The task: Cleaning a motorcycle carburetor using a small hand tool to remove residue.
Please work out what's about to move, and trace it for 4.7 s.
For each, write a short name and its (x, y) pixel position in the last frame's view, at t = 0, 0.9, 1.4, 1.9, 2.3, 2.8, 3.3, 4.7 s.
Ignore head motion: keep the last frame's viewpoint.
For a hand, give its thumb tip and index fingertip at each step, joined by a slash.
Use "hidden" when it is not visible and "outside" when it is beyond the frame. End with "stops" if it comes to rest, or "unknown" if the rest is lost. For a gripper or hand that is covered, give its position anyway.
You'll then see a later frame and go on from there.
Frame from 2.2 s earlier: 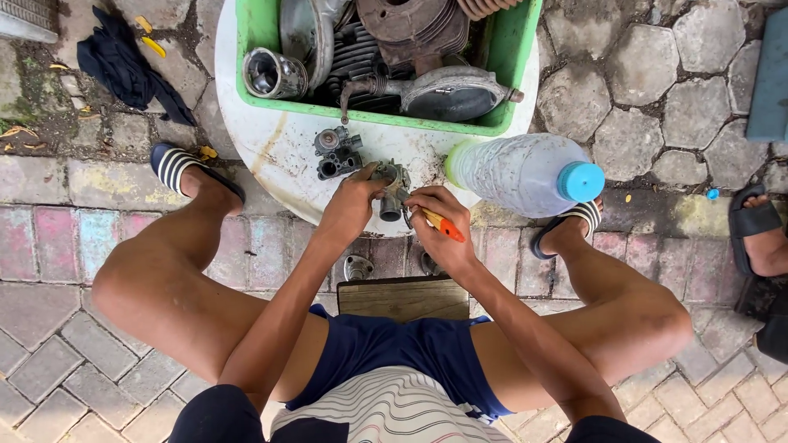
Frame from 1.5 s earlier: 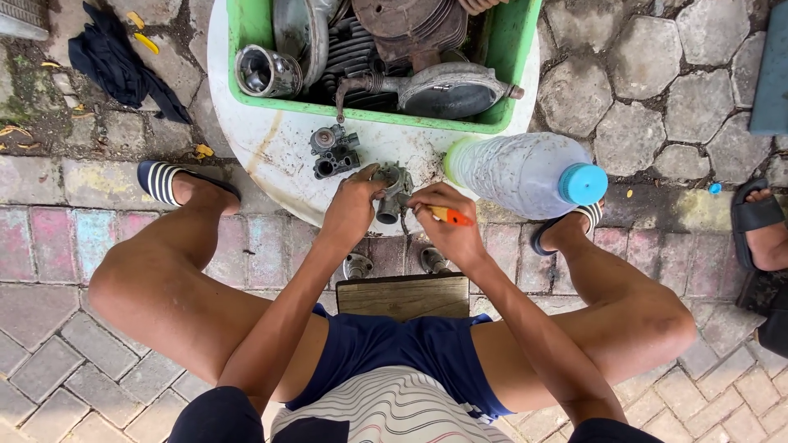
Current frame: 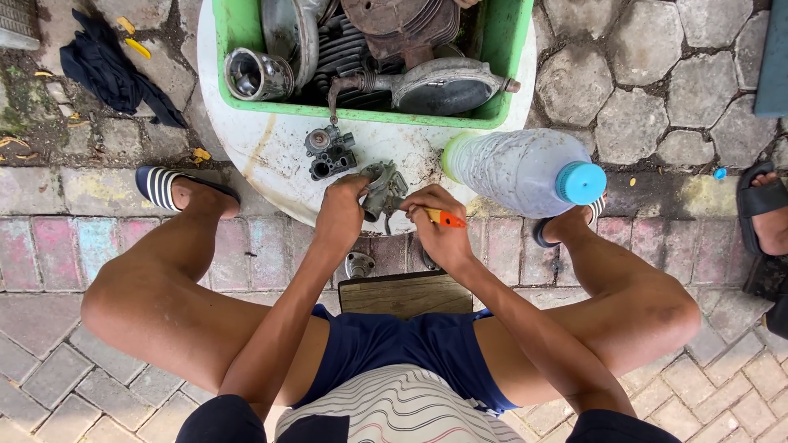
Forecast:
small orange-handled brush: (436, 217) (440, 219) (430, 227) (432, 228) (418, 245) (425, 238) (424, 236) (432, 232)
right hand: (416, 208)/(402, 208) (414, 211)/(403, 213) (406, 215)/(392, 217) (410, 217)/(396, 219) (398, 234)/(385, 231) (404, 225)/(389, 224) (406, 224)/(392, 224) (410, 223)/(395, 224)

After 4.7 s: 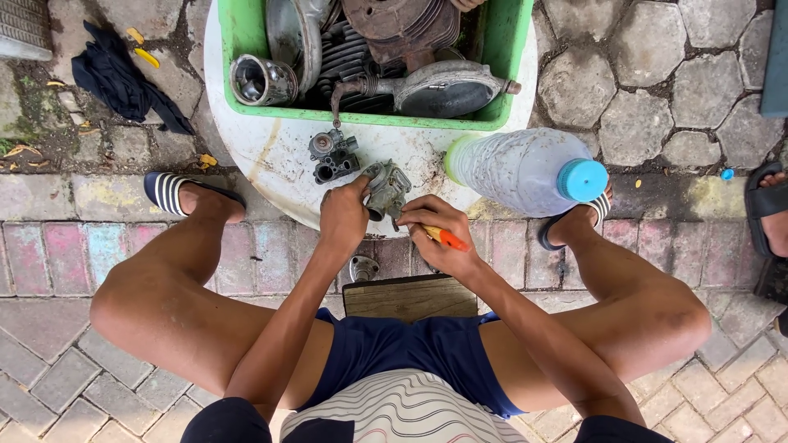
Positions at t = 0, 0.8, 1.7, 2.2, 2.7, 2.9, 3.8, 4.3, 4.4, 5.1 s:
gray metal carburetor body: (385, 190) (388, 189) (397, 193) (400, 197) (401, 191) (394, 184) stops
small orange-handled brush: (435, 233) (443, 225) (456, 227) (420, 257) (430, 245) (431, 225) (415, 233) (431, 215) (426, 221) (417, 234)
left hand: (367, 192)/(371, 194) (372, 190)/(376, 190) (401, 203)/(382, 185) (398, 211)/(401, 178) (396, 203)/(399, 168) (392, 195)/(384, 160) (393, 201)/(382, 161) stops
right hand: (413, 224)/(398, 225) (421, 215)/(406, 214) (435, 204)/(423, 201) (412, 243)/(405, 235) (420, 231)/(414, 220) (420, 218)/(412, 204) (397, 222)/(390, 212) (409, 204)/(403, 201) (407, 208)/(400, 199) (408, 220)/(398, 210)

